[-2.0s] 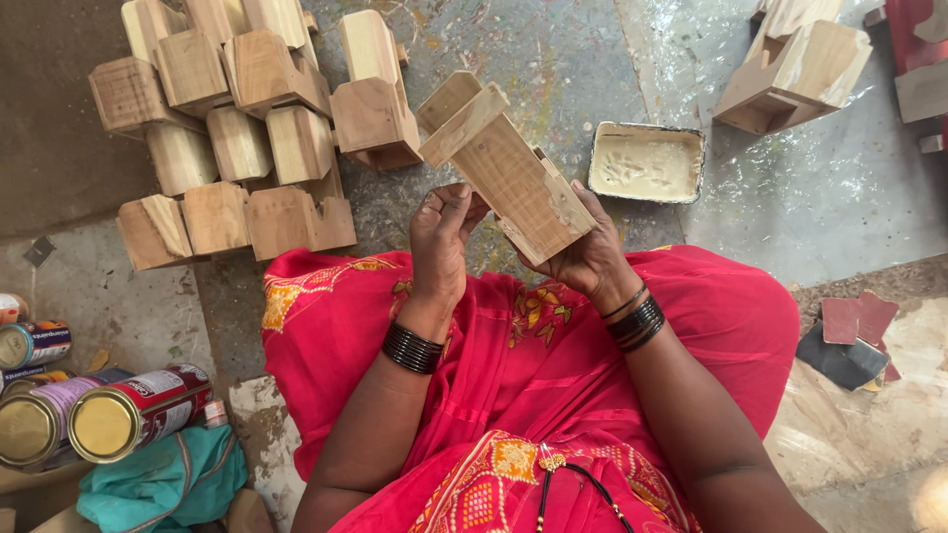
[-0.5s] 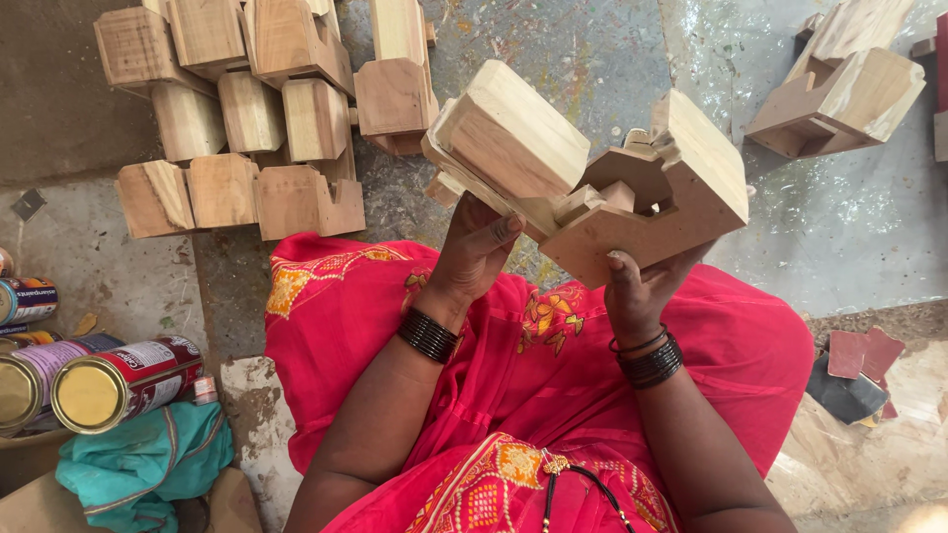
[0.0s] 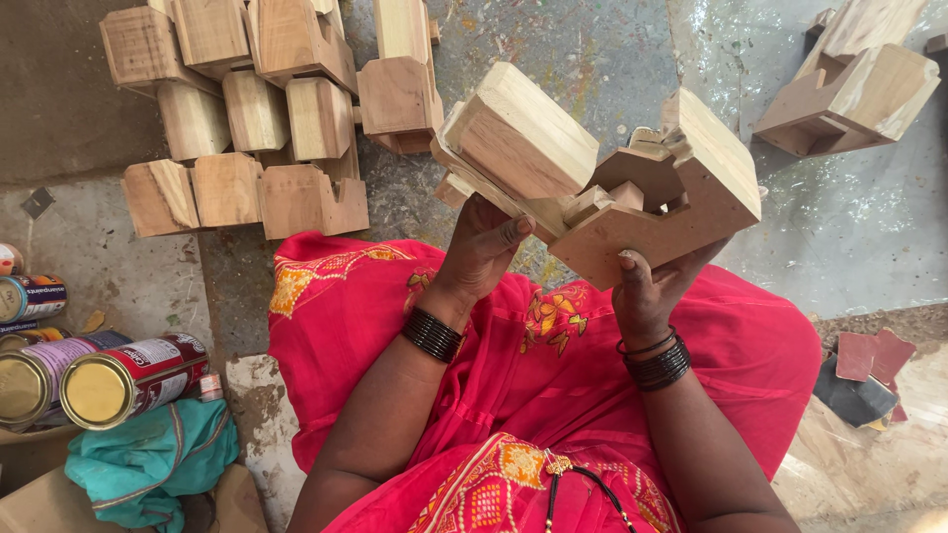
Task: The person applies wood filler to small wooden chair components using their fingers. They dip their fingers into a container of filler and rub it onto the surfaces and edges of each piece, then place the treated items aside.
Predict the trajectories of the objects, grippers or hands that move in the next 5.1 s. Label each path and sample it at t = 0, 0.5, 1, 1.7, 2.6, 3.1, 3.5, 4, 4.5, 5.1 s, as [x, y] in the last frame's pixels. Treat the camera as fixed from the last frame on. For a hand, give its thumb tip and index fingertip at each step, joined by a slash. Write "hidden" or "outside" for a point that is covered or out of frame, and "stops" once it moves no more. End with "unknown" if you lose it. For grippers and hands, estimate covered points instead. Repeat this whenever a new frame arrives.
unpainted wooden toy truck body: [597, 185] [587, 167] [545, 164] [543, 143] [530, 137] [540, 124] [536, 115] [529, 119] [536, 115] [538, 110]
left hand: [527, 225]/[524, 174] [502, 196]/[531, 172] [470, 187]/[523, 169] [477, 185]/[520, 166] [464, 178]/[508, 153] [468, 171]/[510, 147] [462, 167]/[503, 152] [458, 175]/[503, 154] [465, 169]/[503, 147] [464, 164]/[508, 144]
right hand: [628, 261]/[728, 212] [601, 255]/[757, 224] [696, 246]/[732, 175] [689, 224]/[717, 158] [653, 197]/[639, 167] [675, 181]/[681, 150] [666, 229]/[683, 188] [612, 309]/[633, 252] [512, 320]/[519, 238] [538, 297]/[522, 236]

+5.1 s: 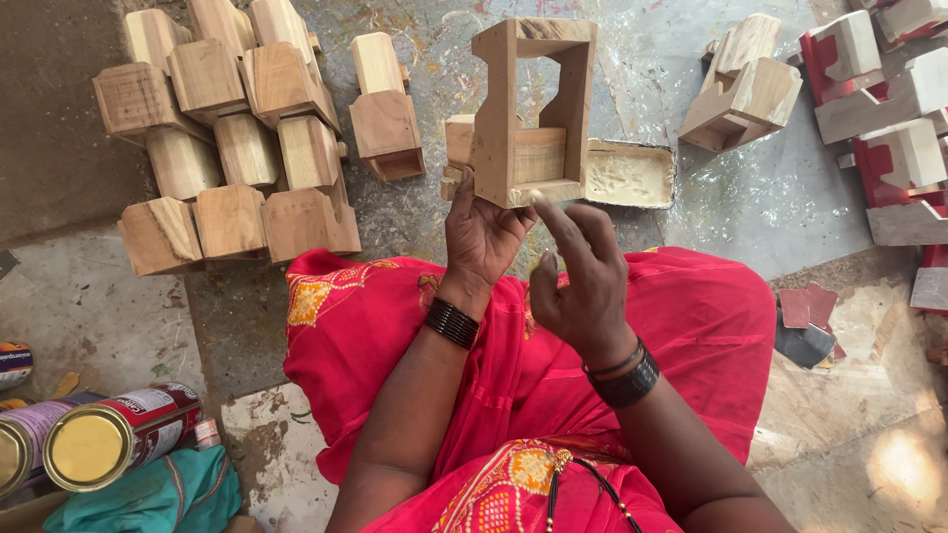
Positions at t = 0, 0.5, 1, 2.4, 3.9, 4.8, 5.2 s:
unpainted wooden toy truck body: [521, 121] [525, 120] [516, 118] [510, 117] [514, 117] [512, 152] [510, 157]
right hand: [555, 260]/[541, 202] [552, 246]/[521, 206] [593, 237]/[588, 183] [605, 223]/[578, 190] [595, 238]/[607, 194] [626, 221]/[616, 181] [608, 190]/[590, 178]

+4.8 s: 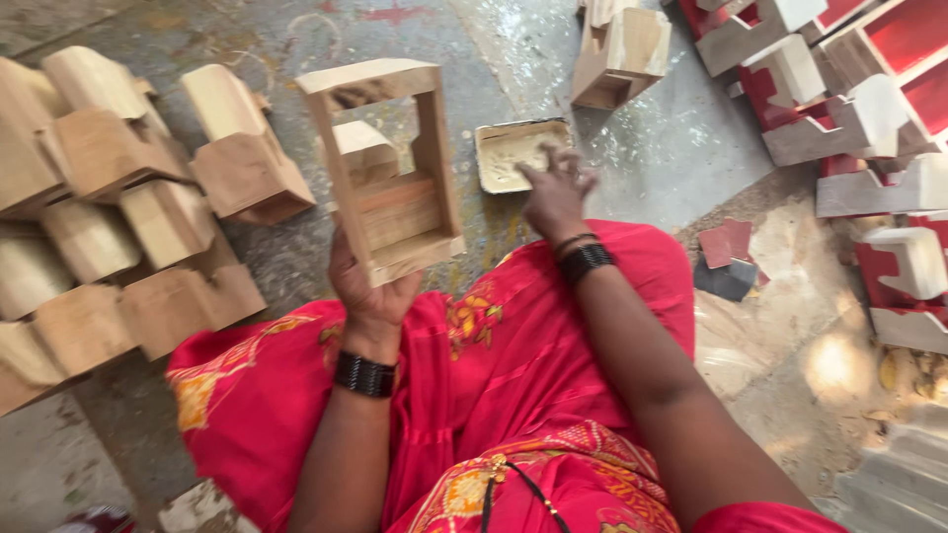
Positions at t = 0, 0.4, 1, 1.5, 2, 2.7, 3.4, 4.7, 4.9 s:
unpainted wooden toy truck body: [382, 178] [383, 181] [375, 172] [397, 218] [417, 204] [418, 202] [417, 202] [421, 221] [410, 221]
left hand: [336, 216]/[376, 183] [341, 217]/[371, 185] [338, 223]/[373, 184] [346, 261]/[386, 223] [355, 253]/[388, 217] [356, 249]/[396, 210] [354, 248]/[393, 211] [357, 251]/[394, 223] [352, 252]/[384, 222]
right hand: [535, 204]/[516, 166] [510, 178]/[490, 169] [538, 168]/[532, 139] [581, 183]/[569, 134] [544, 195]/[472, 135] [533, 175]/[469, 135] [537, 177]/[500, 115] [570, 158]/[533, 106] [543, 174]/[507, 146]

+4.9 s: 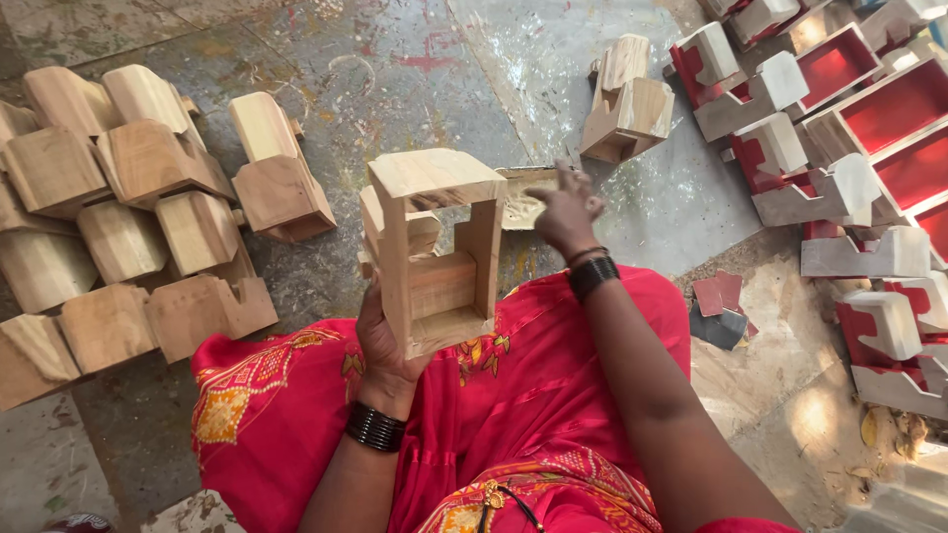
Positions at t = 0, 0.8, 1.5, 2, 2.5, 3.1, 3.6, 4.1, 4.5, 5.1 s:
unpainted wooden toy truck body: [432, 252] [442, 245] [435, 228] [435, 229] [433, 228] [432, 224] [445, 225] [498, 204] [689, 152] [759, 210]
left hand: [377, 276]/[408, 251] [380, 268]/[413, 240] [382, 259]/[420, 233] [382, 263]/[419, 234] [384, 262]/[421, 232] [379, 260]/[416, 230] [385, 255]/[412, 231] [434, 229]/[450, 198] [565, 200]/[560, 176] [646, 153]/[630, 145]
right hand: [553, 218]/[521, 190] [541, 229]/[520, 197] [465, 262]/[452, 195] [462, 259]/[434, 189] [449, 235]/[432, 170] [439, 234]/[418, 181] [574, 220]/[670, 127] [547, 236]/[679, 154] [723, 196]/[826, 155] [758, 230]/[855, 275]

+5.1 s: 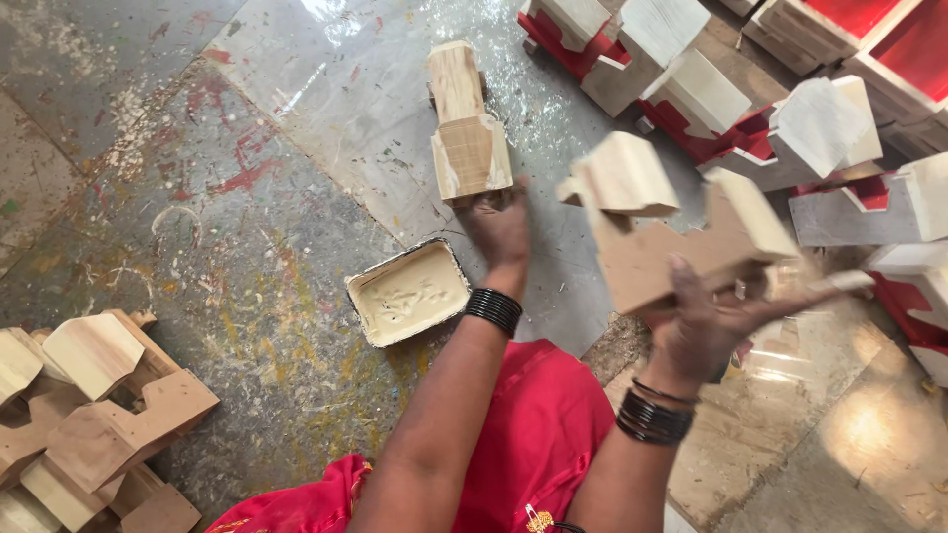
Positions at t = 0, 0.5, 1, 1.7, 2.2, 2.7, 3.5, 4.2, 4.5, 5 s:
unpainted wooden toy truck body: [674, 230] [625, 229] [609, 229] [582, 223] [604, 271] [590, 266] [436, 419] [299, 466] [307, 450] [236, 462]
unpainted wooden toy truck body with filler patches: [468, 126] [383, 133] [364, 143] [382, 129] stops
left hand: [526, 177]/[508, 170] [340, 160]/[339, 147] [296, 147]/[295, 127] [343, 198]/[321, 176] [417, 440]/[424, 410] [423, 446]/[428, 415] [358, 402]/[422, 414] [260, 469]/[324, 461] [270, 451]/[329, 440] [220, 491]/[279, 464]
right hand: [673, 267]/[841, 290] [625, 266]/[774, 258] [610, 268]/[758, 257] [580, 264]/[733, 229] [679, 281]/[659, 210] [679, 283]/[643, 231] [495, 372]/[396, 298] [375, 365]/[353, 264] [376, 396]/[270, 369] [359, 517]/[314, 474]

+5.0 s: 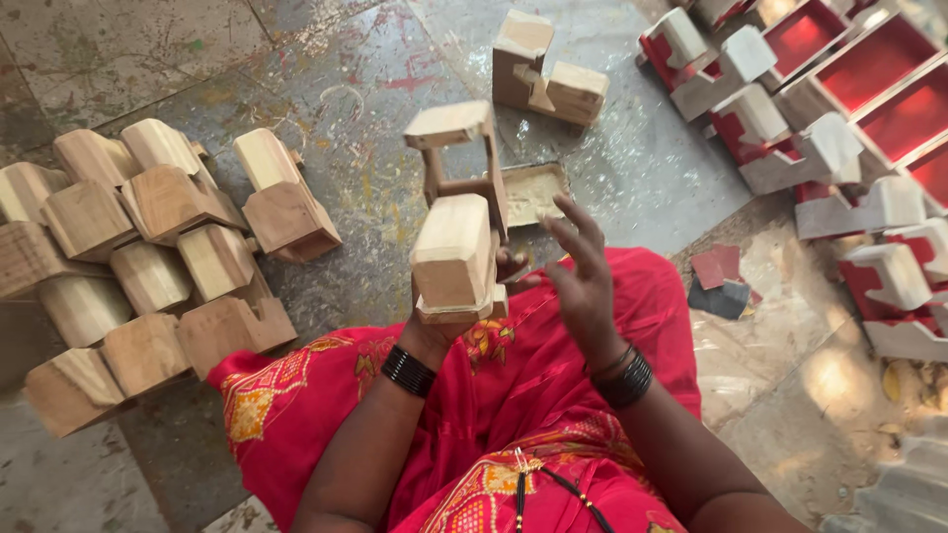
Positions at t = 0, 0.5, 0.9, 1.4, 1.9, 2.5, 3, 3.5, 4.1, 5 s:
unpainted wooden toy truck body: [456, 219] [427, 211] [421, 210] [436, 212] [450, 210] [447, 207] [440, 212] [459, 159] [466, 102] [506, 92]
unpainted wooden toy truck body with filler patches: [547, 73] [547, 73] [547, 73] [547, 73] [547, 73] [547, 73] [547, 73] [547, 73] [545, 71] [589, 62]
left hand: [433, 240]/[487, 228] [423, 228]/[487, 214] [439, 242]/[484, 210] [409, 218]/[457, 198] [431, 223]/[473, 201] [428, 219]/[469, 199] [422, 225]/[459, 209] [455, 182]/[464, 174] [477, 133]/[478, 131] [509, 107]/[509, 107]
right hand: [551, 265]/[540, 218] [533, 273]/[492, 240] [529, 279]/[477, 255] [520, 272]/[478, 225] [501, 274]/[461, 237] [513, 271]/[479, 252] [716, 175]/[686, 144] [630, 124]/[643, 114] [571, 110]/[644, 56] [585, 113]/[666, 68]

